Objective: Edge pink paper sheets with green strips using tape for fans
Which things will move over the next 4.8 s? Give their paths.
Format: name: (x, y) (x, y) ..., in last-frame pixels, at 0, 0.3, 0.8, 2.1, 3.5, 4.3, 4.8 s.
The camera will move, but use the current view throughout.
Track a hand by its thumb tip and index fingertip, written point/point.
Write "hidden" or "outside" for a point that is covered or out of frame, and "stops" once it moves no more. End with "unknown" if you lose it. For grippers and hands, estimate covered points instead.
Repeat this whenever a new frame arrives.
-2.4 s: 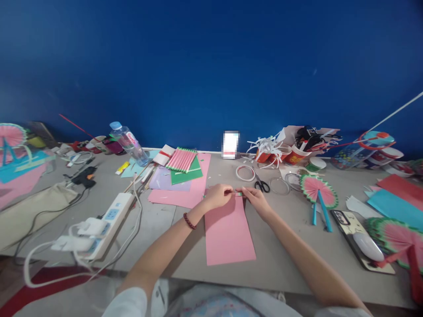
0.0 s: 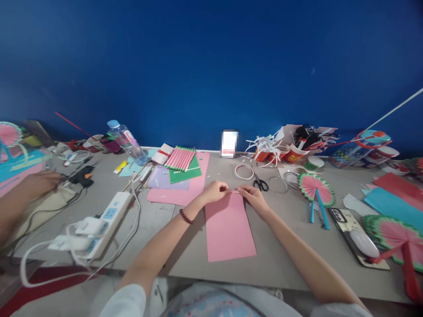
pink paper sheet with green edges: (229, 225) (229, 228) (225, 226) (231, 227) (232, 223) (232, 221) (232, 216)
left hand: (232, 192)/(229, 196) (230, 195)/(231, 198) (229, 190)/(228, 196) (231, 194)/(230, 197) (231, 191)/(225, 196) (231, 190)/(228, 193) (227, 184)/(213, 189)

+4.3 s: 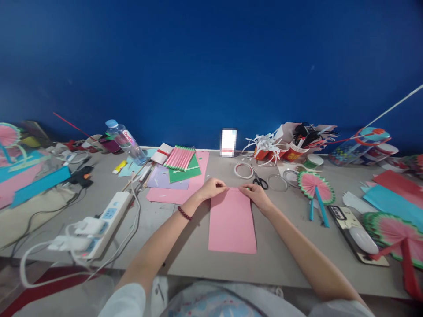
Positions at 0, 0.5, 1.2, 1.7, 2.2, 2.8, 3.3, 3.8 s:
pink paper sheet with green edges: (232, 220) (232, 215) (231, 212) (230, 210) (233, 209) (233, 209) (244, 190) (241, 187)
left hand: (230, 189)/(227, 192) (226, 183)/(213, 188) (224, 182)/(215, 190) (221, 179)/(221, 183) (221, 181)/(220, 184) (221, 179)/(220, 185) (212, 209)/(214, 204) (205, 208)/(204, 213)
right hand: (241, 186)/(238, 189) (241, 186)/(241, 187) (248, 180)/(243, 181) (245, 183)/(242, 181) (246, 182)/(244, 180) (246, 182)/(245, 181) (262, 174)/(263, 175) (264, 172)/(263, 173)

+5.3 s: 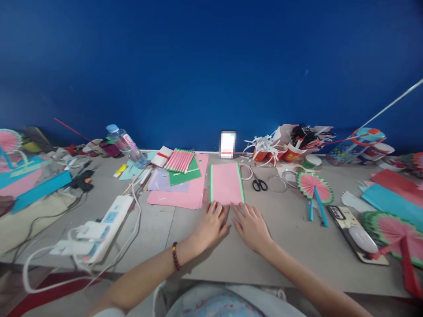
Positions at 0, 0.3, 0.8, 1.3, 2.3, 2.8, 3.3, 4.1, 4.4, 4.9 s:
left hand: (230, 224)/(229, 207) (226, 224)/(227, 206) (219, 204)/(219, 205) (216, 199)/(217, 200) (214, 196)/(216, 197) (214, 196)/(213, 198) (213, 196)/(214, 198) (213, 198)/(212, 202) (211, 203)/(212, 204) (211, 210)/(213, 208)
right hand: (234, 220)/(231, 206) (235, 217)/(232, 206) (243, 206)/(239, 205) (243, 199)/(240, 201) (244, 195)/(241, 197) (243, 197)/(240, 197) (244, 198)/(241, 199) (246, 201)/(241, 202) (245, 204)/(241, 204) (247, 209)/(240, 204)

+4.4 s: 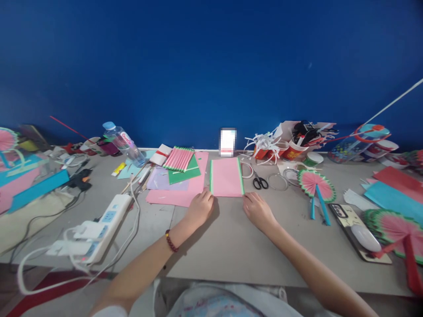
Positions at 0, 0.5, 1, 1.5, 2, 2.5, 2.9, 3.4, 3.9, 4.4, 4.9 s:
left hand: (211, 202)/(212, 202) (211, 208)/(213, 207) (214, 207)/(219, 196) (216, 208)/(222, 197) (220, 210)/(225, 196) (221, 210)/(224, 196) (221, 211)/(223, 195) (221, 212)/(224, 195) (222, 212)/(226, 195) (218, 212)/(221, 201) (212, 199)/(218, 194)
right hand: (246, 202)/(241, 202) (248, 207)/(241, 203) (247, 205)/(240, 200) (251, 202)/(240, 194) (250, 201)/(239, 195) (241, 208)/(235, 196) (238, 210)/(233, 197) (238, 210)/(233, 197) (237, 210)/(230, 197) (243, 209)/(236, 198) (245, 202)/(238, 196)

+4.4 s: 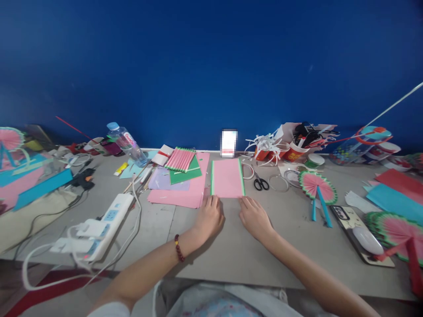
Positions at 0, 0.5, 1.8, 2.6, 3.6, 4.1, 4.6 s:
pink paper sheet with green edges: (227, 178) (228, 178) (228, 185) (230, 191) (230, 189) (231, 189) (224, 210)
left hand: (219, 213)/(221, 201) (213, 200)/(219, 194) (214, 192)/(212, 196) (213, 189)/(211, 200) (215, 195)/(216, 194) (218, 196)/(220, 199) (208, 203)/(215, 199)
right hand: (244, 210)/(237, 199) (246, 202)/(238, 196) (248, 193)/(247, 197) (249, 194)/(250, 199) (248, 195)/(249, 199) (231, 220)/(225, 212) (249, 198)/(244, 188)

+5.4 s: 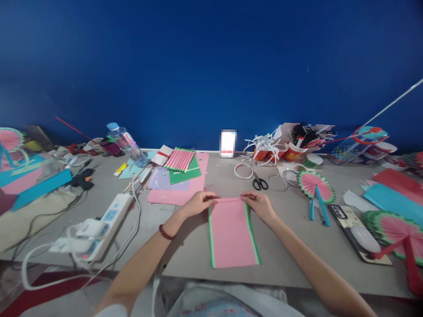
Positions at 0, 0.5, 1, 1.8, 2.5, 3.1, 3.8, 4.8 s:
pink paper sheet with green edges: (232, 232) (231, 228) (230, 227) (235, 236) (236, 249) (239, 251) (239, 241) (238, 247)
left hand: (219, 202)/(222, 199) (215, 197)/(217, 197) (214, 195)/(217, 195) (220, 206)/(221, 205) (230, 206)/(229, 207) (233, 209)/(233, 209) (231, 207)/(226, 217) (231, 210)/(227, 218)
right hand: (241, 198)/(240, 197) (243, 195)/(240, 191) (243, 196)/(240, 193) (243, 199)/(240, 198) (234, 204)/(232, 203) (234, 203)/(234, 207) (239, 198)/(240, 203) (233, 209)/(231, 207)

